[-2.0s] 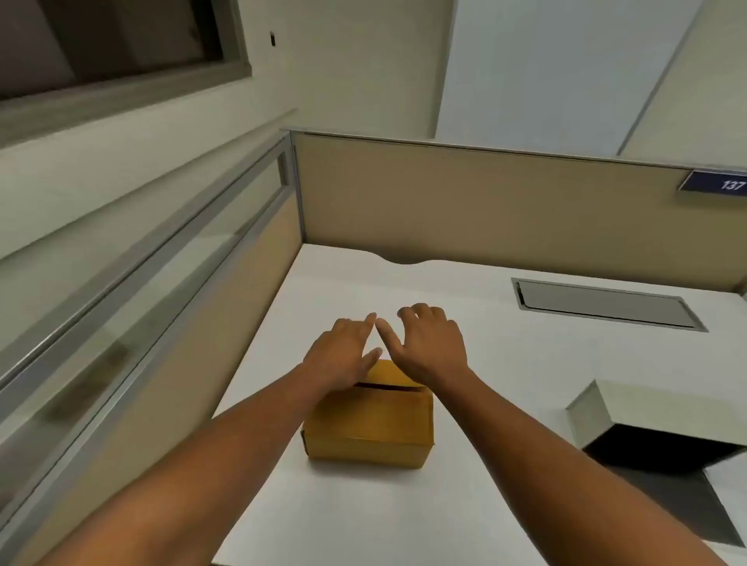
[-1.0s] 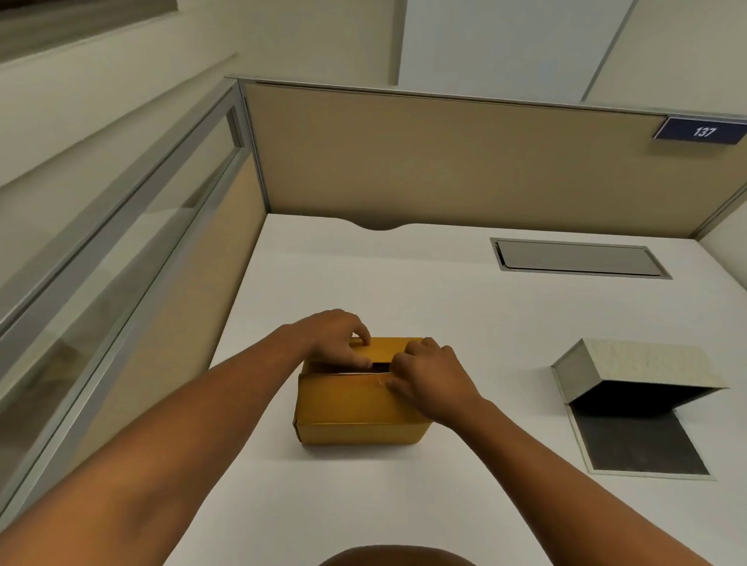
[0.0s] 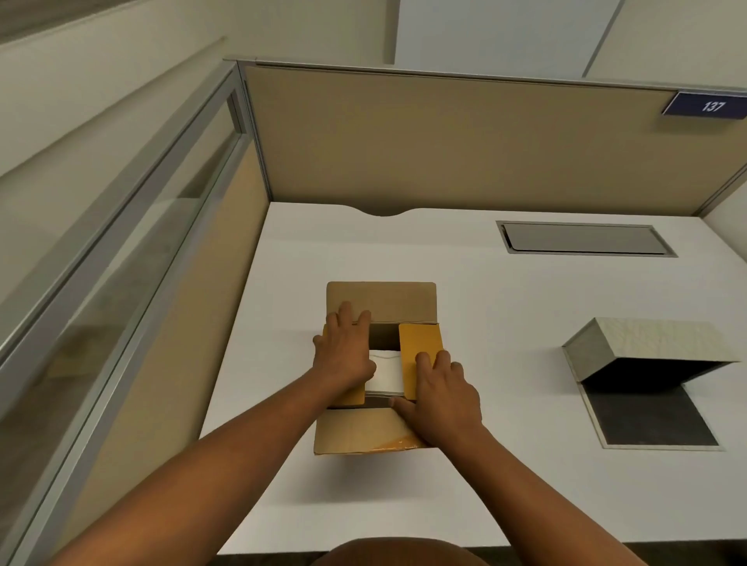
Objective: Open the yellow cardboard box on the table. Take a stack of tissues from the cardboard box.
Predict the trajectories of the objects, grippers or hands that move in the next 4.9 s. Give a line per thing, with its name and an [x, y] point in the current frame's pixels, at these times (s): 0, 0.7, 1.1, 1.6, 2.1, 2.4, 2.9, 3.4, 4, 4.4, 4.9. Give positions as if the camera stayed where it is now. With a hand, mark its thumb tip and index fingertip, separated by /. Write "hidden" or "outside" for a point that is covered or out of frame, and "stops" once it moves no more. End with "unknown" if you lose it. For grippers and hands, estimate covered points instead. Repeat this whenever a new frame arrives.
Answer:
stack of white tissues: [383, 372] [383, 372] [383, 372] [383, 375] [382, 382] [382, 384] [383, 390] [386, 385] [382, 372] [389, 354] [434, 342]
left hand: [369, 364]/[365, 313] [302, 341]/[301, 296] [375, 318]/[379, 315] [390, 378]/[377, 359] [389, 393]/[377, 370] [388, 393]/[381, 368] [388, 403]/[385, 379] [389, 401]/[390, 366] [385, 391]/[388, 346] [388, 380]/[389, 326] [432, 367]/[435, 314]
right hand: [388, 395]/[418, 360] [479, 364]/[470, 360] [482, 374]/[473, 375] [482, 375]/[473, 378] [482, 377]/[474, 381] [483, 376]/[474, 382] [485, 379]/[477, 386] [489, 378]/[482, 385] [483, 376]/[476, 384] [484, 374]/[480, 378] [468, 402]/[527, 308]

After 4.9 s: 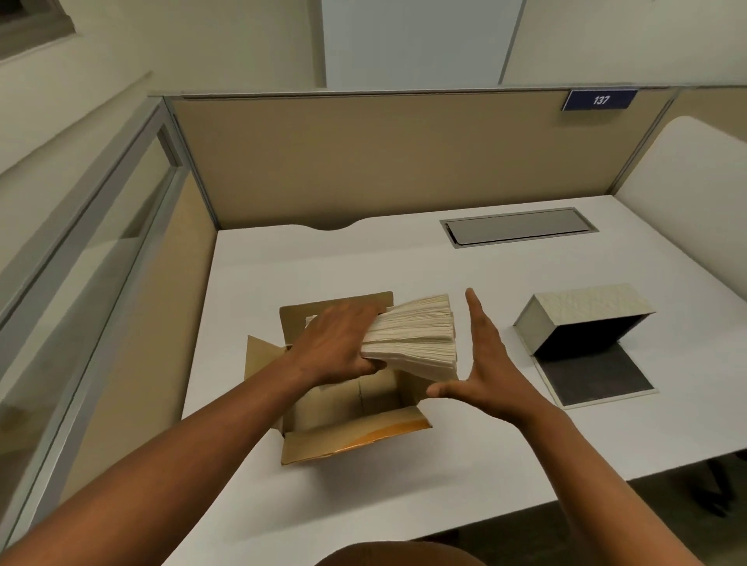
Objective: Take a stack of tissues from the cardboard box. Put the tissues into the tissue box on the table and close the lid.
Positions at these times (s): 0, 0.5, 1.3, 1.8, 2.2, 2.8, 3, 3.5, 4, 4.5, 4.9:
stack of white tissues: [388, 337] [505, 340] [692, 342] [640, 360] [635, 353] [629, 346] [629, 340] [618, 338] [614, 335] [613, 336] [621, 335]
cream patterned tissue box: [584, 331] [584, 331] [584, 331] [584, 331] [584, 331] [584, 331] [584, 331] [584, 331] [584, 331] [584, 331] [612, 311]
left hand: [390, 361]/[386, 311] [487, 367]/[491, 313] [608, 352]/[579, 296] [586, 342]/[560, 349] [586, 336]/[554, 352] [576, 341]/[557, 348] [570, 343]/[569, 346] [564, 344]/[542, 349] [563, 342]/[540, 347] [562, 343]/[545, 349] [590, 286]/[568, 274]
right hand: [426, 386]/[465, 292] [529, 363]/[533, 316] [708, 355]/[709, 320] [670, 351]/[647, 350] [653, 333]/[635, 346] [637, 332]/[623, 339] [637, 330]/[625, 340] [632, 329]/[626, 338] [624, 332]/[627, 345] [629, 335]/[625, 347] [622, 351]/[619, 379]

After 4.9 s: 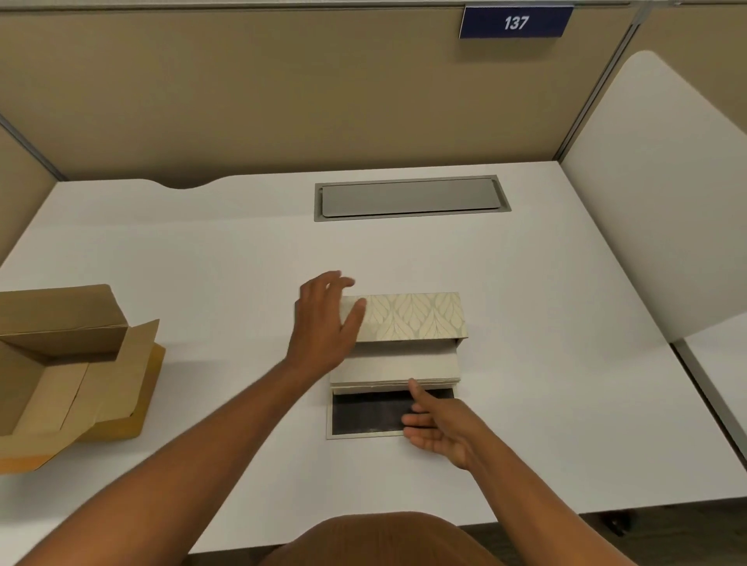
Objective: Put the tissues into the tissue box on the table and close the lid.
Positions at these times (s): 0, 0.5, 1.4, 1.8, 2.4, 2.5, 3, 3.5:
stack of white tissues: [394, 366] [396, 370] [402, 380] [405, 385] [405, 385] [405, 385] [402, 391] [404, 392]
cream patterned tissue box: [397, 333] [400, 339] [399, 369] [397, 379] [397, 388] stops
left hand: [361, 300]/[351, 280] [397, 335]/[387, 296] [401, 397]/[394, 358] [392, 423]/[388, 395] [380, 433]/[390, 410] [390, 448]/[390, 405] [337, 391]/[337, 399] [333, 376]/[336, 392]
right hand: [406, 383]/[410, 412] [396, 372]/[392, 399] [492, 351]/[474, 370] [466, 382]/[460, 382] [465, 403]/[459, 390] [464, 404]/[458, 390] [463, 390]/[455, 394] [464, 365]/[464, 360]

